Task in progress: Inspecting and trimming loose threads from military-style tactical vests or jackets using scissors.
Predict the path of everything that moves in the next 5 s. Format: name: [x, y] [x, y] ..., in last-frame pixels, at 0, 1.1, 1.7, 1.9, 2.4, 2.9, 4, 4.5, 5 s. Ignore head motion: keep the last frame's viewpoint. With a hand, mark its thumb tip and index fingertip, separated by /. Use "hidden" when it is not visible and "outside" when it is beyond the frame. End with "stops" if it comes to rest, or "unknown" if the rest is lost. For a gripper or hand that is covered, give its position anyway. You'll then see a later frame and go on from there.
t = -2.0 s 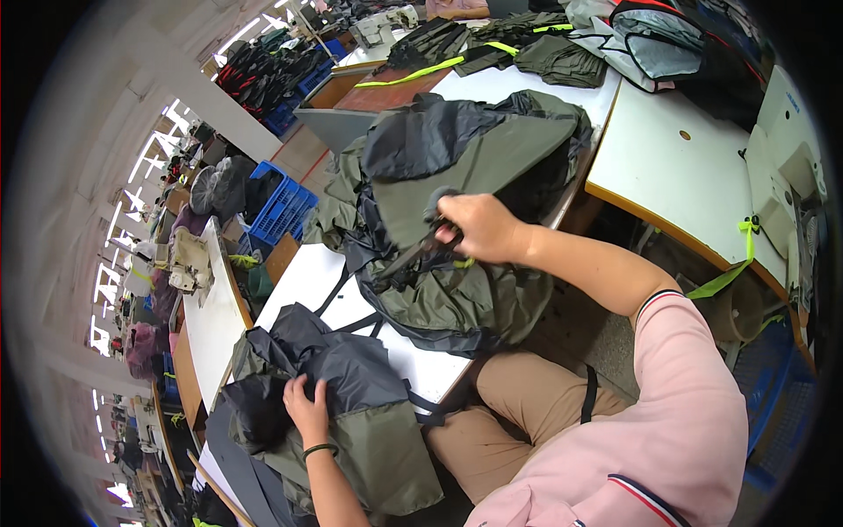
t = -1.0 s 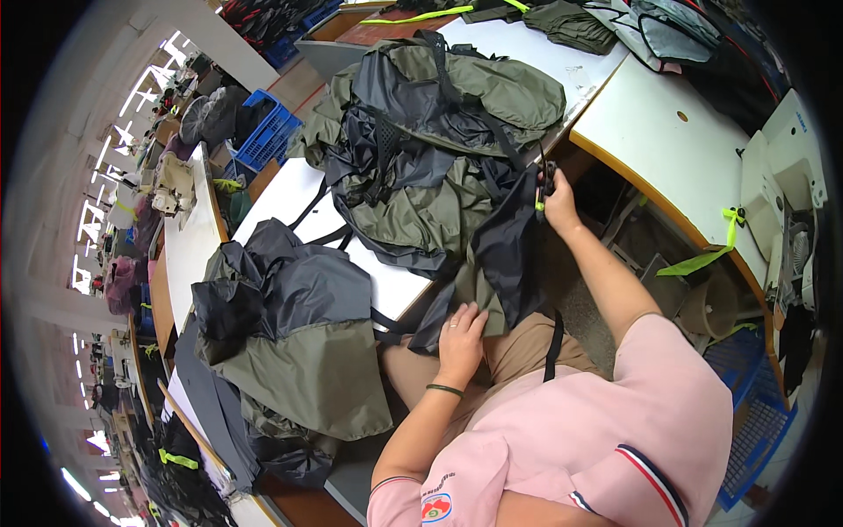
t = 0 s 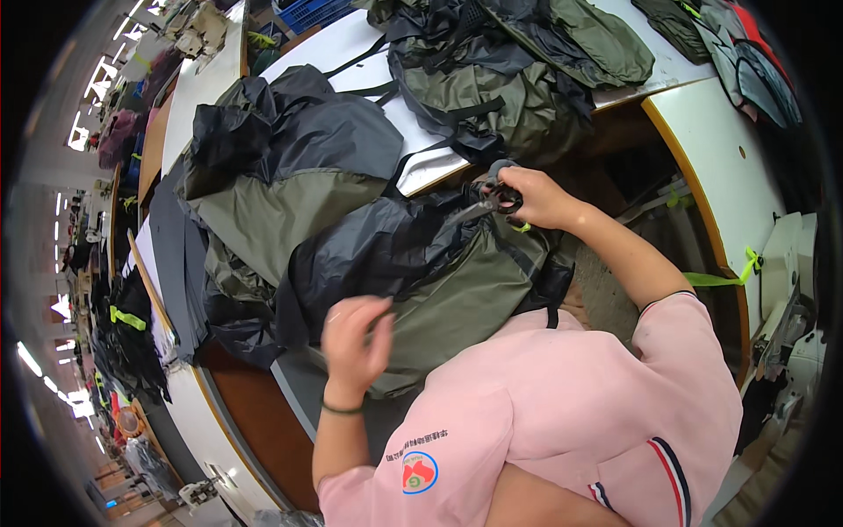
scissors with neon yellow ribbon: [487, 202] [577, 159] [454, 263] [449, 257] [446, 268] [455, 255] [575, 209] [608, 212] [615, 213]
olive and charcoal fabric shell: [421, 283] [448, 267] [417, 301] [407, 309] [400, 318] [406, 310] [489, 246] [482, 239] [510, 242]
left hand: [387, 318]/[384, 308] [402, 280]/[398, 272] [407, 304]/[404, 270] [410, 312]/[401, 267] [417, 310]/[410, 287] [415, 309]/[409, 291] [485, 231]/[482, 236] [476, 198]/[474, 210] [498, 216]/[497, 229]
right hand: [503, 209]/[501, 190] [573, 183]/[579, 163] [487, 279]/[477, 228] [481, 281]/[483, 230] [479, 291]/[482, 241] [483, 275]/[491, 233] [551, 240]/[565, 207] [575, 248]/[580, 219] [597, 231]/[596, 213]

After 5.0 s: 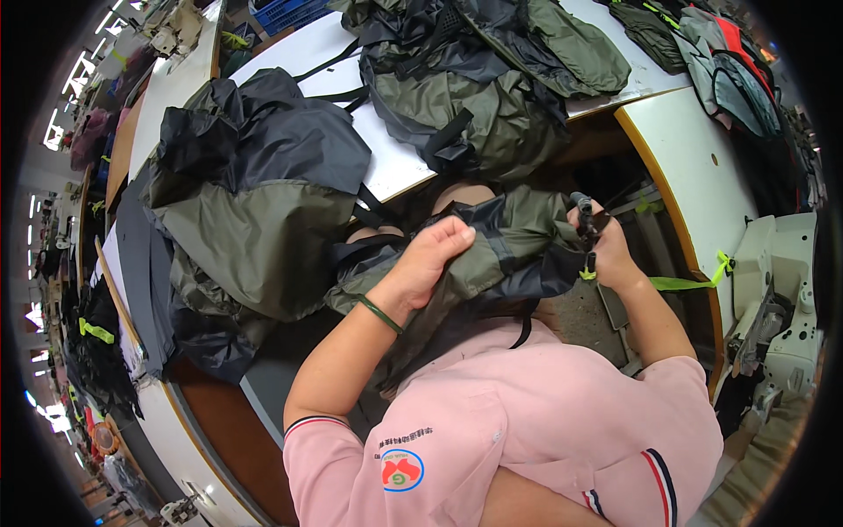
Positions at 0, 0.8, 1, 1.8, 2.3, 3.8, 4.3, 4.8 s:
scissors with neon yellow ribbon: [589, 224] [548, 223] [564, 161] [600, 44] [497, 56] [550, 93] outside [616, 107]
olive and charcoal fabric shell: [487, 257] [464, 267] [444, 284] [282, 165] [248, 176] stops
olive and charcoal fabric shell: [481, 86] [481, 86] [481, 86] [481, 86] [481, 86] [459, 108] [407, 107] [390, 226]
left hand: [470, 228]/[469, 240] [447, 217]/[453, 224] [403, 277]/[407, 261] [157, 173]/[136, 121] [254, 206]/[219, 179] [409, 114]/[406, 92] [322, 77]/[328, 11] [321, 181]/[359, 54]
right hand: [569, 241]/[569, 224] [549, 217]/[536, 202] [558, 178]/[556, 163] [561, 55]/[572, 46] [513, 73]/[524, 64] [520, 102]/[541, 94] outside [567, 170]/[566, 121]

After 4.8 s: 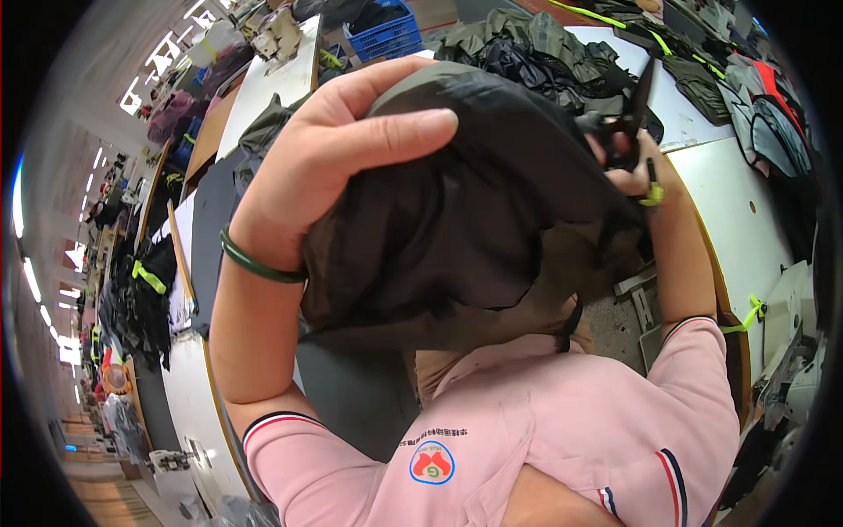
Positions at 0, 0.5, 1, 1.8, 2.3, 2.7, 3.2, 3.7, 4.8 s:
scissors with neon yellow ribbon: [630, 132] [581, 213] [525, 234] [623, 237] [603, 256] [577, 252] [594, 258] [615, 264] [621, 282]
olive and charcoal fabric shell: [461, 211] [502, 263] [496, 259] [516, 260] [497, 283] [494, 283] [508, 287] [505, 279] [489, 285]
left hand: [444, 125]/[461, 80] [453, 303]/[451, 281] [420, 258]/[423, 254] [474, 188]/[470, 179] [405, 321]/[399, 312] [381, 333]/[372, 323] [495, 297]/[495, 281] [574, 298]/[575, 290] [581, 298]/[584, 293]
right hand: [594, 180]/[595, 145] [569, 230]/[580, 217] [519, 248]/[529, 233] [606, 243]/[616, 237] [591, 276]/[599, 264] [570, 278]/[574, 261] [585, 292]/[593, 272] [605, 295]/[612, 281] [638, 304]/[650, 269]

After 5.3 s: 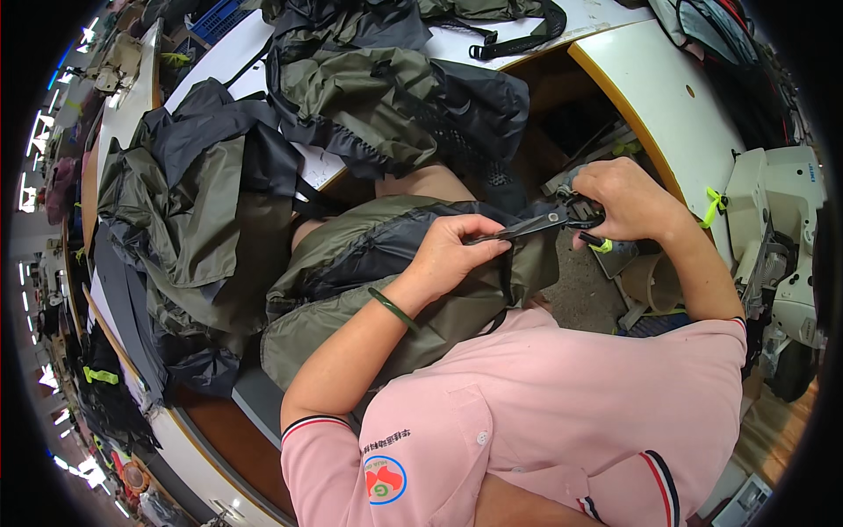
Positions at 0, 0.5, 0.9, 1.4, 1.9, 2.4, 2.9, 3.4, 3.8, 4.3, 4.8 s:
scissors with neon yellow ribbon: [555, 217] [557, 217] [528, 221] [490, 206] [376, 283] [375, 273] [349, 296] [374, 275] [379, 282] [413, 247] [394, 231]
olive and charcoal fabric shell: [382, 263] [386, 261] [378, 271] [382, 280] [360, 298] [358, 302] [354, 311] [356, 307] [363, 302] [356, 303] [355, 303]
left hand: [505, 249]/[507, 240] [506, 248]/[507, 240] [493, 248]/[488, 232] [337, 330]/[326, 318] [338, 342]/[323, 331] [337, 341]/[323, 327] [340, 342]/[307, 296] [340, 341]/[327, 317] [340, 343]/[332, 327] [311, 357]/[298, 341] [298, 356]/[293, 350]
right hand: [584, 239]/[601, 203] [585, 240]/[604, 204] [532, 245]/[534, 215] [509, 234]/[508, 194] [412, 303]/[406, 250] [410, 295]/[412, 246] [381, 320]/[379, 265] [409, 296]/[408, 244] [414, 300]/[410, 247] [433, 264]/[433, 234] [417, 265]/[413, 214]

